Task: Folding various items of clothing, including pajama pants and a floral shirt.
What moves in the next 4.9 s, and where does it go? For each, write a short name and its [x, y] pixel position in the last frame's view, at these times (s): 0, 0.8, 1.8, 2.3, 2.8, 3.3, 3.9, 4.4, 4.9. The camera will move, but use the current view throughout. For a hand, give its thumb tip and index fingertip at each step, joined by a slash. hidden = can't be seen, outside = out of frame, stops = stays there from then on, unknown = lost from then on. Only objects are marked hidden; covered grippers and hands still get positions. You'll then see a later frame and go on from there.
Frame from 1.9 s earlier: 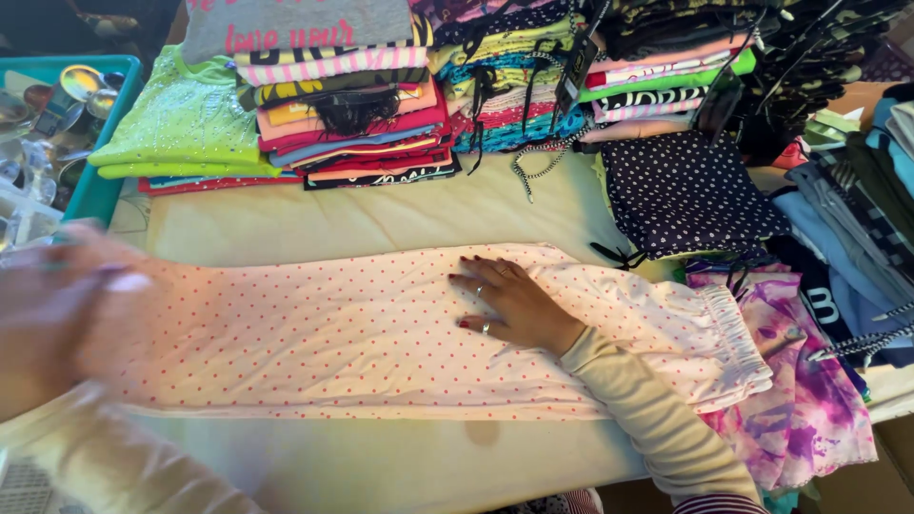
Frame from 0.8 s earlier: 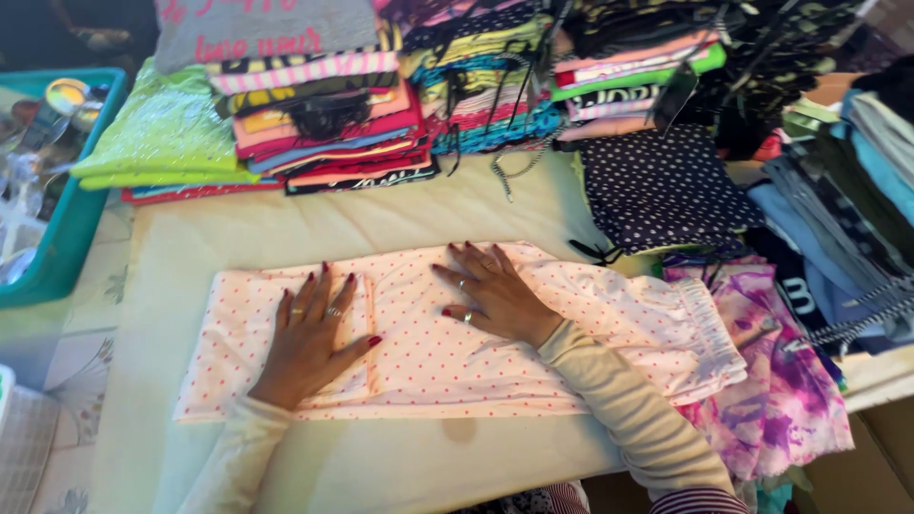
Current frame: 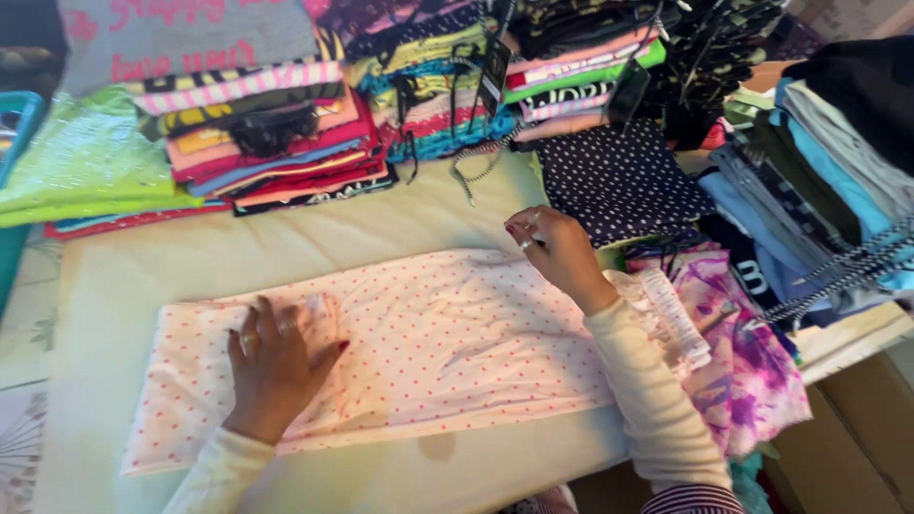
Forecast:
pink polka-dot pajama pants: [421, 350] [423, 348] [430, 343] [441, 353] [430, 345] [429, 353] [440, 348] stops
left hand: [344, 348]/[309, 301] [499, 241]/[484, 239] [496, 253]/[484, 241] [499, 249]/[488, 242] [496, 294]/[497, 276] [381, 322]/[331, 307] [301, 311]/[296, 308] [275, 285]/[258, 279] [334, 314]/[326, 310]
right hand: [513, 232]/[515, 222] [552, 416]/[522, 384] [544, 412]/[535, 339] [510, 318]/[503, 275] [514, 297]/[502, 275] [523, 306]/[500, 291] [509, 307]/[491, 291] [516, 317]/[489, 302] [520, 324]/[494, 308]

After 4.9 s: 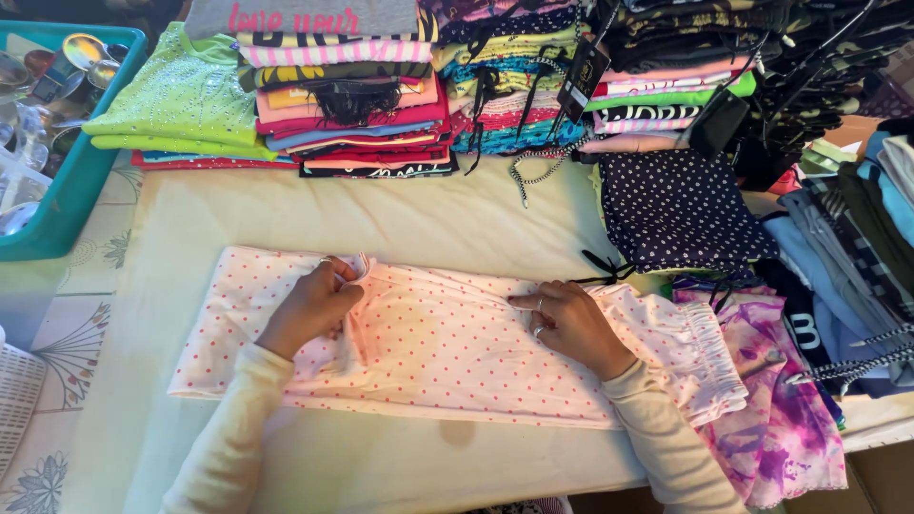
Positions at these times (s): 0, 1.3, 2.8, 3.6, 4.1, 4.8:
pink polka-dot pajama pants: [457, 346] [453, 341] [542, 349] [545, 342] [543, 348] [540, 352]
left hand: [360, 291]/[352, 287] [230, 323]/[214, 297] [486, 401]/[492, 307] [514, 428]/[514, 328] [517, 437]/[523, 364] [427, 298]/[423, 253]
right hand: [541, 329]/[517, 310] [542, 324]/[515, 301] [536, 314]/[550, 267] [537, 360]/[517, 284] [549, 337]/[526, 295] [532, 322]/[553, 269]

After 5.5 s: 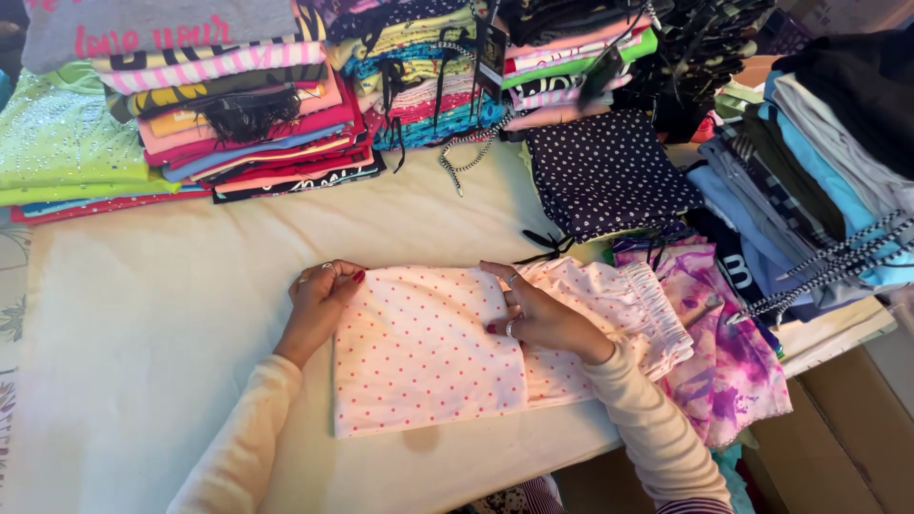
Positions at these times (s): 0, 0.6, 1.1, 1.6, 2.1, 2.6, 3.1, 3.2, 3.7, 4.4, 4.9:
pink polka-dot pajama pants: [503, 343] [506, 342] [509, 335] [434, 332] [424, 349] [425, 350] [420, 350] [420, 349] [423, 354] [353, 241] [405, 303]
left hand: [359, 278]/[360, 278] [459, 373]/[435, 289] [465, 415]/[465, 319] [376, 295]/[435, 296] [379, 334]/[379, 296] [380, 328]/[332, 320] [373, 309]/[357, 304] [370, 305]/[361, 299] [383, 354]/[367, 326] [357, 203]/[338, 136] [464, 418]/[463, 350]
right hand: [494, 334]/[481, 267] [499, 351]/[489, 280] [653, 343]/[689, 322] [457, 379]/[451, 317] [409, 370]/[387, 329] [401, 399]/[379, 335] [398, 400]/[375, 339] [400, 383]/[383, 321] [408, 376]/[393, 309] [449, 311]/[452, 274] [499, 276]/[502, 243]

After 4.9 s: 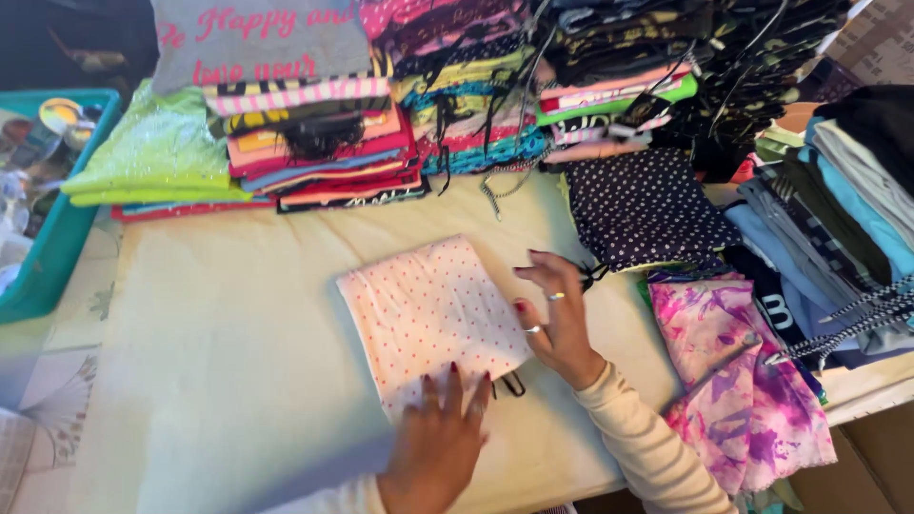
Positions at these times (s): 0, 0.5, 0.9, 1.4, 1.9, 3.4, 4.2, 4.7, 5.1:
pink polka-dot pajama pants: [431, 321] [424, 327] [419, 332] [431, 330] [440, 339] [562, 308] [652, 195] [644, 198] [672, 173]
left hand: [481, 437]/[483, 370] [409, 305]/[373, 254] [375, 298]/[324, 263] [387, 309]/[329, 292] [407, 360]/[418, 340] [404, 358]/[448, 376] [403, 346]/[448, 361] [398, 344]/[445, 356] [395, 341]/[443, 353]
right hand: [522, 301]/[525, 270] [456, 374]/[439, 321] [457, 357]/[457, 308] [490, 324]/[504, 307] [488, 323]/[484, 325] [613, 311]/[585, 284] [675, 217]/[666, 203] [681, 212]/[655, 197] [688, 181]/[684, 157]

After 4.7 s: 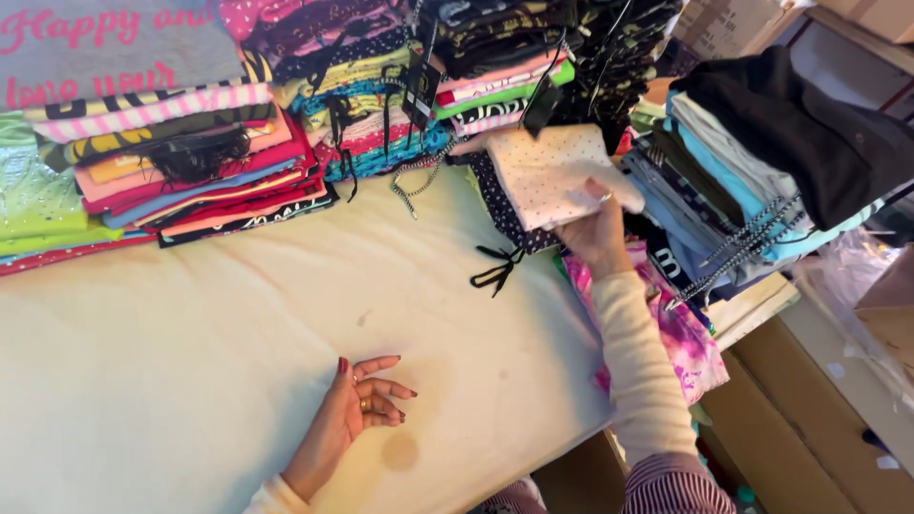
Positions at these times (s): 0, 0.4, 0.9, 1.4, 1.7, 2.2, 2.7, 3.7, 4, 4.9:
pink polka-dot pajama pants: [557, 174] [577, 147] [562, 178] stops
light blue floral shirt: hidden hidden hidden hidden hidden [709, 474] [709, 474] [745, 441] [659, 418] [365, 338]
small sheer green cloth: hidden hidden hidden hidden hidden hidden hidden [831, 397] [754, 398] outside
left hand: [344, 363]/[396, 363] [340, 360]/[393, 361] [344, 357]/[395, 361] [339, 358]/[391, 361] [340, 363]/[390, 365] [337, 362]/[391, 367] [344, 363]/[397, 369] [339, 356]/[390, 363] [344, 351]/[388, 354] [185, 354]/[143, 309]
right hand: [591, 182]/[566, 172] [593, 153]/[585, 131] [565, 235]/[552, 236] [491, 189]/[511, 154] [544, 188]/[562, 160] [913, 370]/[885, 359] [663, 414]/[673, 422] outside unknown

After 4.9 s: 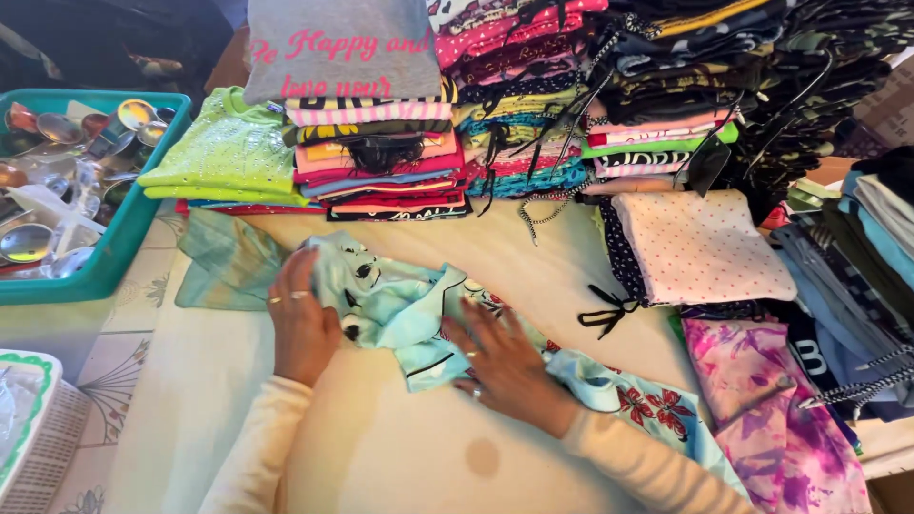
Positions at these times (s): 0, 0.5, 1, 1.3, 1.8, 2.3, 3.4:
light blue floral shirt: [471, 328] [491, 358] [519, 435] [440, 330] [465, 329] [465, 329] [470, 341]
small sheer green cloth: [226, 263] [226, 263] [226, 263] [226, 263] [225, 238] [258, 210] hidden
left hand: [329, 301]/[312, 256] [345, 328]/[346, 304] unknown
right hand: [456, 390]/[441, 324] [618, 389]/[613, 360] [722, 430]/[680, 392] [599, 288]/[612, 233] [548, 437]/[536, 375] [536, 427]/[545, 345] [709, 496]/[722, 446]

